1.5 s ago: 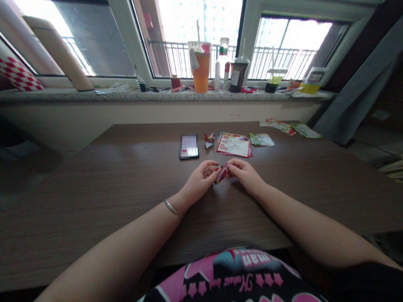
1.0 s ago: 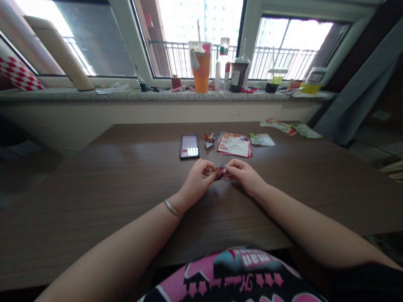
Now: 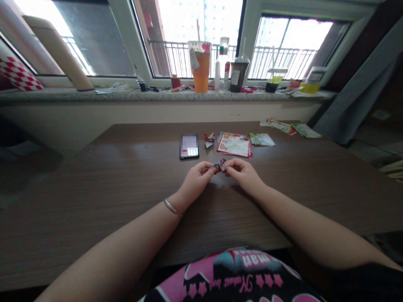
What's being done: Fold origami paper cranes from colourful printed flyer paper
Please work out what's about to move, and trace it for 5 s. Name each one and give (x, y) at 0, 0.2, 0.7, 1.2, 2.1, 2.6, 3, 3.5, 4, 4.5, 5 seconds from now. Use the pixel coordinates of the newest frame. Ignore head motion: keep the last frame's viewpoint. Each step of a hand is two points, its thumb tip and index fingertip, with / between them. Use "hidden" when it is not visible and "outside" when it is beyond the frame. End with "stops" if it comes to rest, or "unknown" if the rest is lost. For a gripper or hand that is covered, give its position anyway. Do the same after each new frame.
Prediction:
left hand: (219, 169)/(217, 171) (218, 168)/(218, 169) (212, 164)/(210, 167) (207, 162)/(207, 164) (218, 168)/(215, 167) (218, 168)/(216, 172) (219, 168)/(218, 172) (214, 167)/(217, 168) (213, 166)/(217, 166) stops
right hand: (224, 169)/(225, 170) (225, 167)/(227, 168) (229, 162)/(234, 166) (232, 160)/(232, 162) (221, 169)/(224, 171) (220, 170)/(221, 173) (220, 170)/(222, 171) (223, 168)/(220, 167) (222, 168)/(220, 166) stops

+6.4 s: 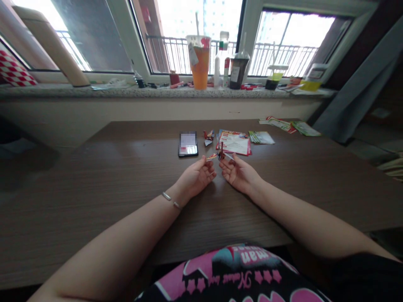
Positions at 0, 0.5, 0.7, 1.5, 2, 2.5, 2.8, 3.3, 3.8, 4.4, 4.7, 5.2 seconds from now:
colourful folded paper crane: (220, 155) (221, 152) (221, 152) (218, 151) (210, 157) (218, 164) (222, 157) (216, 149) (209, 143) (209, 139) stops
right hand: (230, 154)/(223, 155) (231, 152)/(225, 153) (232, 152)/(226, 154) (229, 154)/(225, 155) (218, 167)/(220, 167) (224, 162)/(226, 162) (228, 156)/(231, 158) (223, 148)/(224, 152) (216, 143)/(217, 144) (214, 143)/(218, 137) (216, 147)/(220, 138) (231, 149)/(235, 141)

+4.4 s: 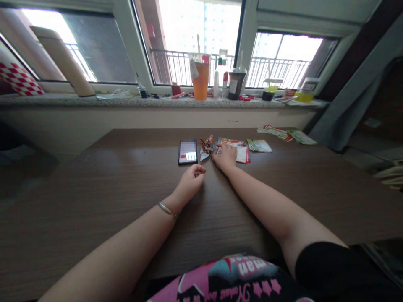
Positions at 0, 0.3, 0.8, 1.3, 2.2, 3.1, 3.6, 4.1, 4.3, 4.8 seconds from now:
square red and white flyer sheet: (234, 148) (234, 148) (232, 149) (233, 148) (230, 170) (228, 182) (232, 190) (233, 194) stops
left hand: (203, 175)/(205, 172) (203, 176)/(205, 173) (204, 175)/(206, 173) (205, 175)/(207, 173) (216, 191)/(219, 185) (214, 193)/(217, 194) (211, 193)/(218, 184) (213, 196)/(221, 189) stops
right hand: (213, 153)/(217, 147) (215, 157)/(218, 148) (229, 159)/(233, 151) (235, 156)/(235, 157) (227, 187)/(226, 186) (242, 191)/(238, 194) (250, 196)/(246, 198) (243, 187)/(240, 189) (236, 184)/(232, 185) (229, 182)/(225, 181)

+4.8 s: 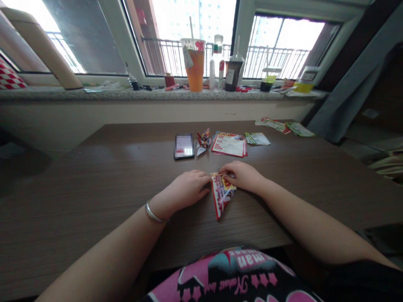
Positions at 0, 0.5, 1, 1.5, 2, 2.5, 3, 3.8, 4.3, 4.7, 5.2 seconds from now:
square red and white flyer sheet: (223, 192) (222, 191) (220, 190) (220, 190) (220, 179) (215, 172) (213, 170) (211, 171) (211, 170) (209, 169) (207, 168)
left hand: (209, 190)/(214, 184) (210, 190)/(218, 183) (210, 191)/(215, 185) (211, 188)/(213, 184) (218, 195)/(223, 191) (207, 183)/(212, 183) (209, 187)/(216, 178) (211, 191)/(217, 176) (213, 191)/(217, 178) stops
right hand: (224, 177)/(220, 176) (222, 175)/(220, 176) (225, 181)/(220, 177) (223, 181)/(218, 176) (221, 175)/(217, 169) (223, 179)/(218, 174) (225, 176)/(219, 174) (228, 172)/(223, 172) (234, 168)/(227, 169) (231, 173)/(224, 174) (226, 176)/(219, 176)

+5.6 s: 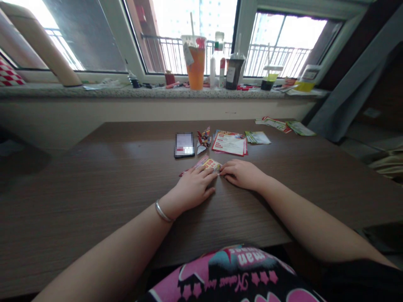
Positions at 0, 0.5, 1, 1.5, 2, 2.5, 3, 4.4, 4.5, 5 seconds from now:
square red and white flyer sheet: (210, 166) (210, 169) (215, 174) (214, 183) (214, 187) (214, 189) (214, 188) (216, 180) (216, 181) (218, 188)
left hand: (215, 190)/(219, 176) (203, 181)/(201, 173) (210, 181)/(207, 175) (210, 185)/(205, 173) (210, 185)/(207, 172) (209, 182)/(208, 176) (212, 174)/(209, 165) (214, 168)/(212, 169) (214, 169)/(212, 170) (212, 176)/(213, 170)
right hand: (226, 177)/(220, 177) (225, 174)/(225, 176) (222, 178)/(220, 167) (218, 190)/(213, 172) (219, 195)/(212, 174) (218, 196)/(211, 174) (217, 176)/(217, 178) (218, 169)/(217, 171) (217, 169)/(218, 172) (217, 170)/(221, 174)

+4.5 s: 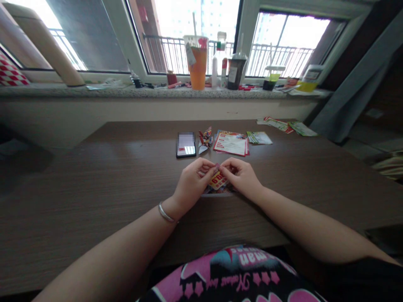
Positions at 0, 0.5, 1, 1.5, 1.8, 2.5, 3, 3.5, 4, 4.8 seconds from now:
square red and white flyer sheet: (218, 181) (220, 188) (224, 184) (226, 178) (224, 174) (223, 173) (222, 173) (222, 172) (222, 173) (227, 175)
left hand: (216, 169)/(214, 170) (214, 175)/(215, 169) (218, 183)/(221, 184) (221, 185)/(219, 187) (224, 196)/(227, 184) (227, 199)/(222, 186) (227, 197)/(223, 182) (225, 197)/(219, 181) (220, 195)/(217, 179) (223, 195)/(223, 188)
right hand: (220, 169)/(220, 172) (219, 170)/(223, 174) (220, 169)/(223, 173) (222, 166)/(225, 168) (225, 162)/(228, 165) stops

